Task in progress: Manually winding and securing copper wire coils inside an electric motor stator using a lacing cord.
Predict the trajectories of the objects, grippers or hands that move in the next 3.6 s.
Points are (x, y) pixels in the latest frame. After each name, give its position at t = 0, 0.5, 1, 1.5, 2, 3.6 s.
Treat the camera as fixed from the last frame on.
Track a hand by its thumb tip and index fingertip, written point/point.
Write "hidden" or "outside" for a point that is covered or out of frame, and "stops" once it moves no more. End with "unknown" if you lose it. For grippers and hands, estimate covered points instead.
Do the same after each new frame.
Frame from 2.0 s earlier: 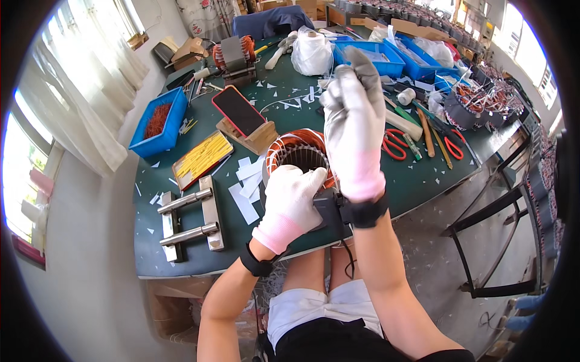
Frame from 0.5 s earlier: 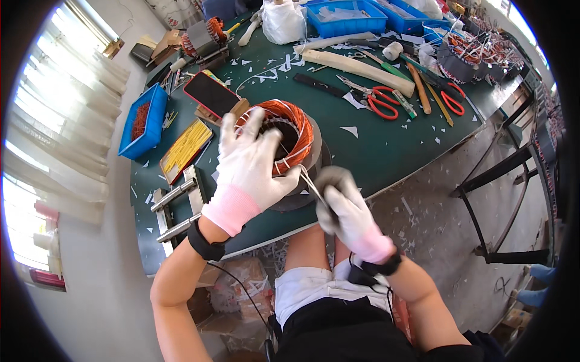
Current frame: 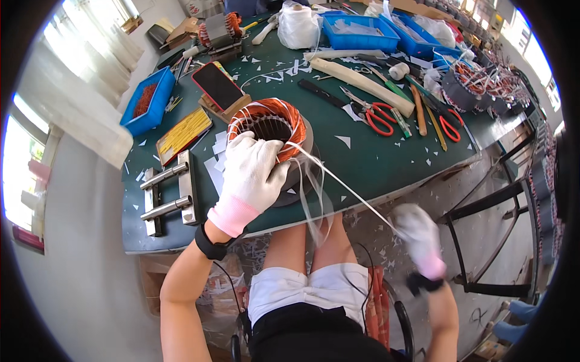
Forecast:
white lacing cord: (340, 183) (327, 206) (305, 137) (340, 178) (303, 170) (289, 181)
left hand: (281, 165)/(281, 145) (278, 162)/(279, 136) (285, 168)/(283, 145) (281, 164)/(282, 151) (280, 166)/(280, 136) (268, 171)/(275, 172)
right hand: (404, 222)/(400, 207) (420, 197)/(420, 188) (295, 165)/(283, 168) (386, 152)/(386, 141) (303, 190)/(304, 173) (301, 184)/(293, 191)

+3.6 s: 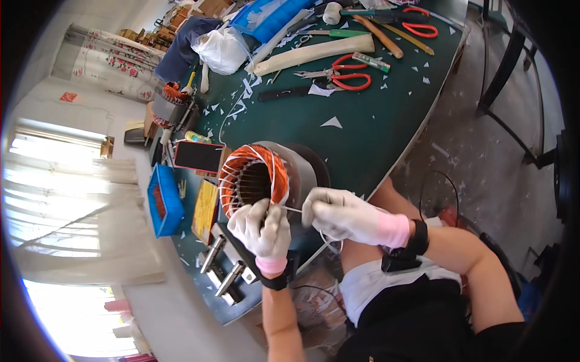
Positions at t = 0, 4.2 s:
white lacing cord: (295, 210) (393, 174)
left hand: (277, 208)/(279, 209) (277, 196)/(266, 184)
right hand: (301, 212)/(299, 221) (539, 164)/(539, 157)

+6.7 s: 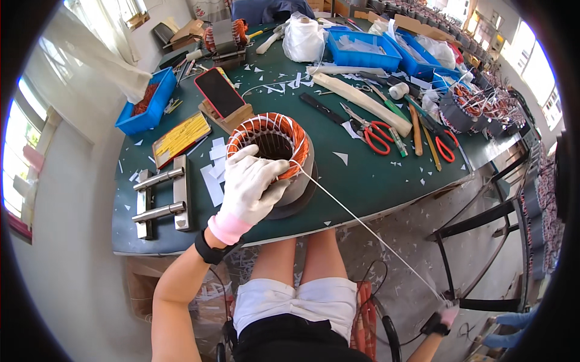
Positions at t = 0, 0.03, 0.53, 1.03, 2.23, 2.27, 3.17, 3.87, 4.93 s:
motor stator with copper coils: (271, 155) (265, 155) (262, 155) (263, 156) (270, 148) (272, 152) (265, 143) (269, 158) (266, 160)
white lacing cord: (367, 228) (363, 234) (296, 206) (304, 200) (281, 212) (288, 192) (310, 261) (317, 197) (312, 209)
left hand: (280, 181)/(285, 165) (275, 182)/(281, 167) (280, 186)/(282, 175) (278, 187)/(276, 171) (278, 174)/(263, 137) (277, 175)/(264, 141) (258, 185)/(259, 182) (263, 177)/(267, 162) (264, 181)/(262, 154)
right hand: (456, 290)/(454, 285) (457, 285)/(453, 281) (309, 222)/(295, 226) (321, 147)/(310, 158) (301, 202)/(292, 183) (310, 216)/(300, 198) (262, 185)/(266, 182) (358, 185)/(360, 168) (407, 242)/(404, 234)

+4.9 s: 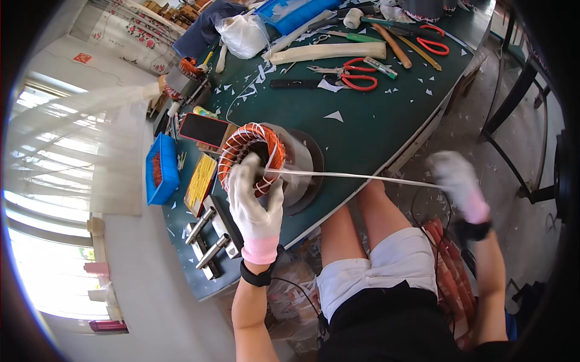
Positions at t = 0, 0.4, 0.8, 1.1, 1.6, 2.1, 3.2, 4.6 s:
white lacing cord: (349, 176) (296, 176) (370, 235) (288, 169) (302, 176) (304, 188) (299, 182) (310, 190)
left hand: (277, 181)/(252, 164) (279, 184)/(280, 184) (277, 189)/(275, 191) (276, 192)/(268, 187) (281, 182)/(270, 164) (279, 183)/(256, 159) (286, 180)/(272, 158) (289, 182)/(249, 150)
right hand: (458, 167)/(452, 158) (330, 182)/(330, 165) (269, 191)/(272, 189) (289, 168)/(290, 183) (332, 169)/(318, 154) (322, 204)/(311, 187) (317, 208)/(313, 206) (329, 208)/(318, 196)

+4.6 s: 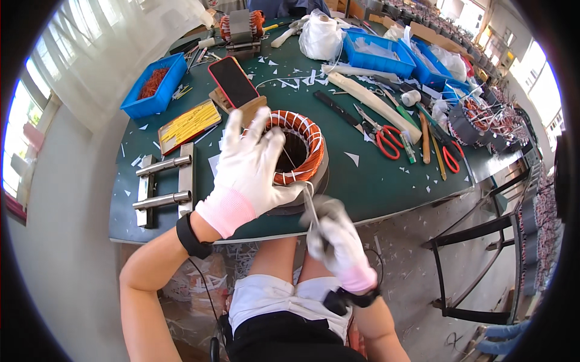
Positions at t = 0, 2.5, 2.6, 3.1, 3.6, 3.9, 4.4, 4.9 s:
white lacing cord: (310, 204) (334, 174) (331, 173) (341, 178) (326, 176) (323, 195) (299, 207) (339, 221)
left hand: (291, 185)/(282, 134) (285, 181)/(283, 165) (286, 180)/(284, 165) (285, 184)/(280, 169) (272, 177)/(274, 162) (279, 179)/(286, 160) (270, 174)/(265, 116) (276, 181)/(282, 155)
right hand: (319, 228)/(312, 213) (371, 179)/(362, 162) (354, 195)/(341, 181) (374, 161)/(376, 151) (348, 192)/(343, 194) (311, 215)/(293, 218) (303, 230)/(284, 219) (430, 260)/(429, 252)

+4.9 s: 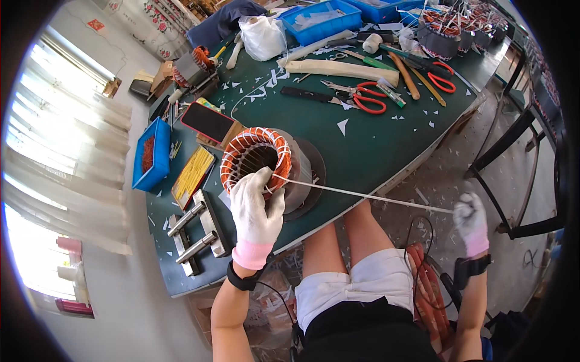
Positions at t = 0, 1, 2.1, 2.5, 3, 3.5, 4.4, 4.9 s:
white lacing cord: (362, 195) (295, 197) (293, 207) (301, 186) (284, 187) (285, 202) (278, 176) (287, 174)
left hand: (273, 191)/(264, 169) (269, 203)/(276, 202) (273, 192)/(249, 154) (275, 191)/(244, 173) (271, 195)/(264, 174) (270, 197)/(264, 182) (278, 187)/(273, 162) (280, 184)/(275, 170)
right hand: (468, 194)/(462, 186) (321, 182)/(314, 194) (313, 234)/(294, 233) (336, 209)/(327, 197) (289, 198)/(291, 181) (311, 201)/(302, 211) (292, 188)/(276, 160) (304, 188)/(292, 157)

